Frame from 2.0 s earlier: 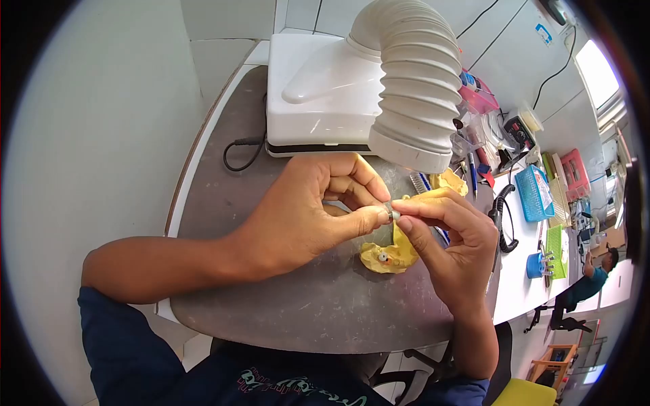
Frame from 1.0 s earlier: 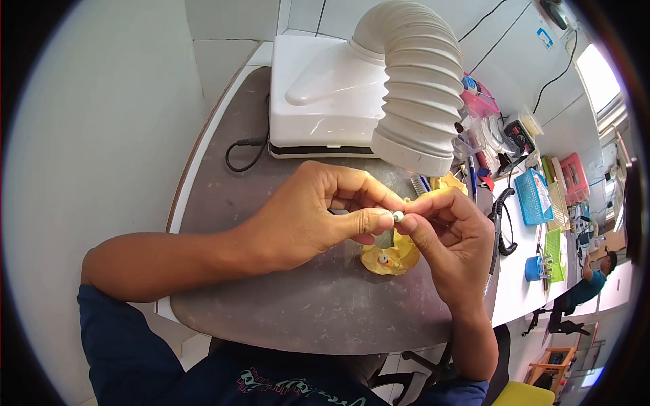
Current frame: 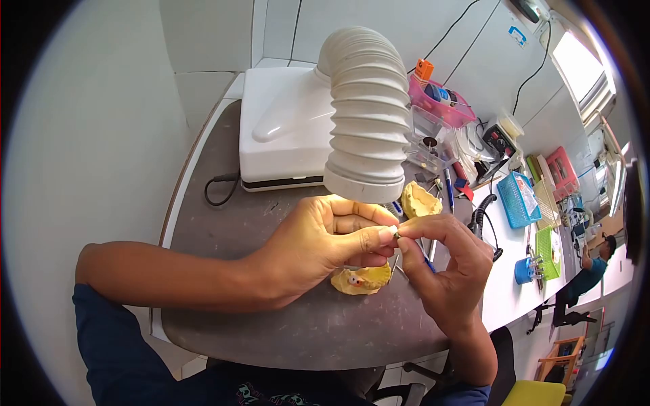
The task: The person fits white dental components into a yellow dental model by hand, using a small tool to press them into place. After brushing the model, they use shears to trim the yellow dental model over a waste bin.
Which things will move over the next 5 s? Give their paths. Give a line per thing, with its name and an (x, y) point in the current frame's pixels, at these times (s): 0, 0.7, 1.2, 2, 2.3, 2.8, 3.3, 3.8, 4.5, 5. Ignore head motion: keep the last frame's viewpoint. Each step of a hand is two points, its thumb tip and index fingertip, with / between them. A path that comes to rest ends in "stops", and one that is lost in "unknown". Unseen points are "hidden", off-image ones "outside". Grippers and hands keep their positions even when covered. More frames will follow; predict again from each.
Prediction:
white dental crown with metal base: (394, 231) (395, 238) (397, 243) (397, 246) stops
left hand: (392, 227)/(392, 223) (398, 237)/(397, 226) (397, 243)/(395, 233) (395, 242)/(395, 239) (395, 242)/(394, 240) (394, 244)/(393, 239) (394, 246)/(392, 241) (391, 247)/(391, 241) (393, 241)/(394, 234) (392, 244)/(391, 239)
right hand: (402, 239)/(407, 231) (399, 246)/(411, 235) (399, 249)/(411, 237) (404, 251)/(415, 242) (399, 249)/(410, 238) (400, 248)/(411, 237) (398, 249)/(412, 239) (396, 246)/(405, 239) (395, 251)/(407, 239) (391, 254)/(400, 242)

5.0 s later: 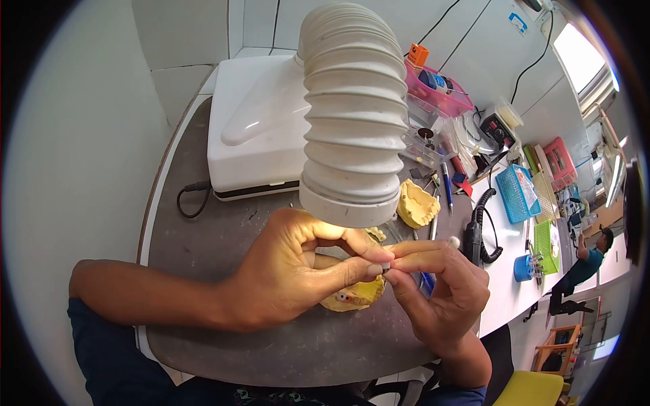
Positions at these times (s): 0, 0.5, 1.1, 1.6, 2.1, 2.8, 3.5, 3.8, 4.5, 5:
right hand: (385, 272)/(395, 260) (380, 274)/(398, 248) (377, 281)/(401, 262) (375, 282)/(396, 268) (380, 275)/(398, 263) (381, 275)/(398, 265) (379, 277)/(398, 266) (379, 277)/(398, 266) (386, 272)/(401, 255) (383, 273)/(396, 255)

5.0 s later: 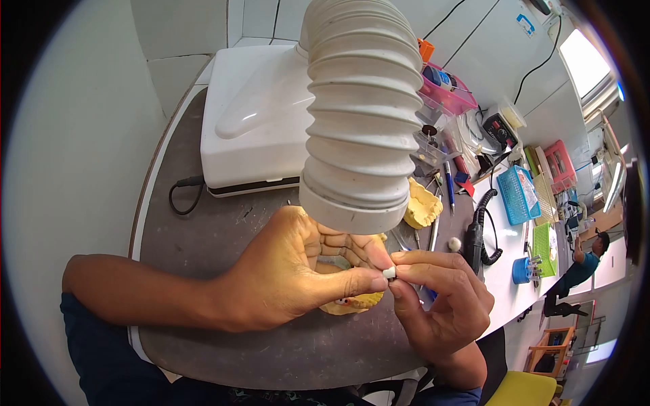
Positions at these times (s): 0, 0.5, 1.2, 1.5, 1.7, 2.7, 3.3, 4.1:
right hand: (385, 278)/(400, 261) (389, 276)/(403, 263) (399, 282)/(407, 270) (399, 281)/(407, 269) (399, 281)/(407, 269) (396, 281)/(406, 270) (386, 278)/(400, 269) (380, 278)/(403, 264)

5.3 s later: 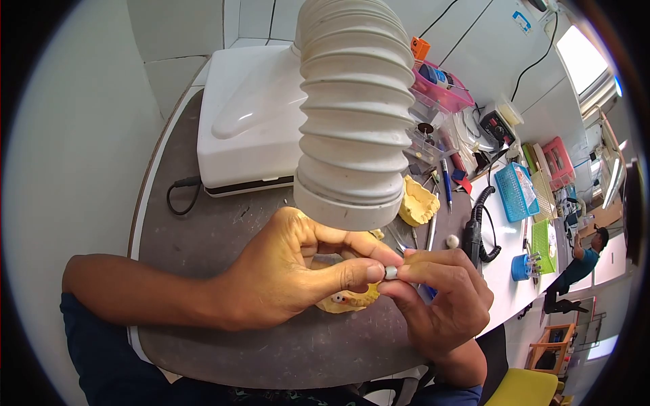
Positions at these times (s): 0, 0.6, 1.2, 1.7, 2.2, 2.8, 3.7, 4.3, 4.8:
left hand: (387, 267)/(391, 263) (386, 259)/(390, 261) (386, 257)/(383, 267) (383, 255)/(385, 265) (387, 257)/(376, 278) (385, 261)/(372, 283) (387, 260)/(379, 257) (382, 257)/(376, 270) (380, 256)/(376, 271)
right hand: (372, 284)/(403, 265) (384, 272)/(400, 258) (387, 271)/(400, 256) (392, 264)/(397, 249) (391, 263)/(390, 247) (387, 273)/(384, 251) (388, 276)/(387, 250) (392, 265)/(383, 252) (395, 261)/(383, 252)

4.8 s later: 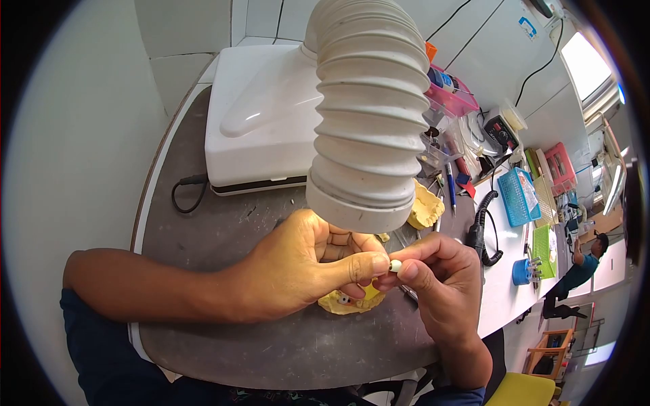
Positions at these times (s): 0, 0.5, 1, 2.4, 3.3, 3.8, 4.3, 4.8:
white dental crown with metal base: (395, 266) (396, 266) (397, 267) (408, 251) (376, 267) (375, 268) (377, 266) (380, 263)
yellow dental model with white tooth: (354, 297) (354, 297) (354, 297) (372, 265) stops
left hand: (388, 258)/(383, 273) (389, 259)/(383, 275) (395, 259)/(385, 270) (355, 280)/(369, 235) (367, 286)/(374, 234) (367, 280)/(376, 235) (366, 285)/(373, 233) (366, 275)/(373, 238)
right hand: (403, 264)/(390, 255) (402, 264)/(388, 257) (403, 269)/(391, 251) (421, 249)/(406, 234) (381, 270)/(376, 257) (379, 270)/(377, 258) (385, 266)/(379, 256) (386, 263)/(378, 249)

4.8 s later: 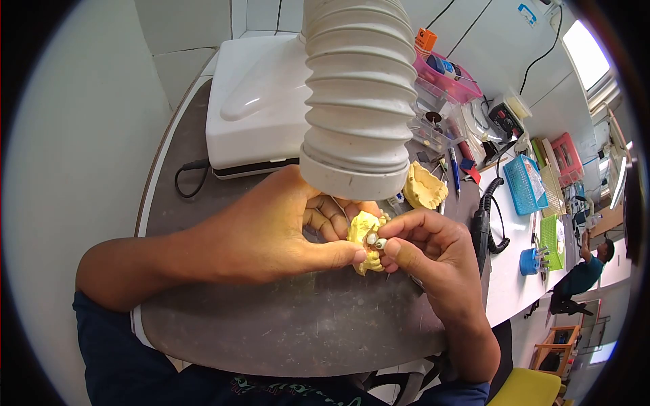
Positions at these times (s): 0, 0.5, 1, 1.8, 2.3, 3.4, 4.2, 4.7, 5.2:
white dental crown with metal base: (381, 244) (391, 235) (385, 240) (377, 251) (377, 253) (378, 252) (376, 253) (375, 257) (352, 296)
yellow dental model with white tooth: (367, 241) (368, 240) (368, 239) (367, 240) (368, 241) (370, 244) (367, 242) (366, 245) (356, 288)
left hand: (366, 253)/(373, 217) (364, 256)/(376, 214) (364, 255)/(373, 212) (367, 260)/(376, 217) (365, 266)/(373, 215) (362, 267)/(371, 216) (364, 267)/(371, 215) (366, 273)/(366, 226) (332, 316)/(354, 275)
right hand: (386, 243)/(379, 230) (397, 235)/(382, 221) (390, 242)/(386, 222) (378, 257)/(379, 225) (376, 267)/(386, 248) (388, 248)/(387, 240) (381, 254)/(381, 247) (383, 256)/(383, 251) (463, 239)/(466, 219)

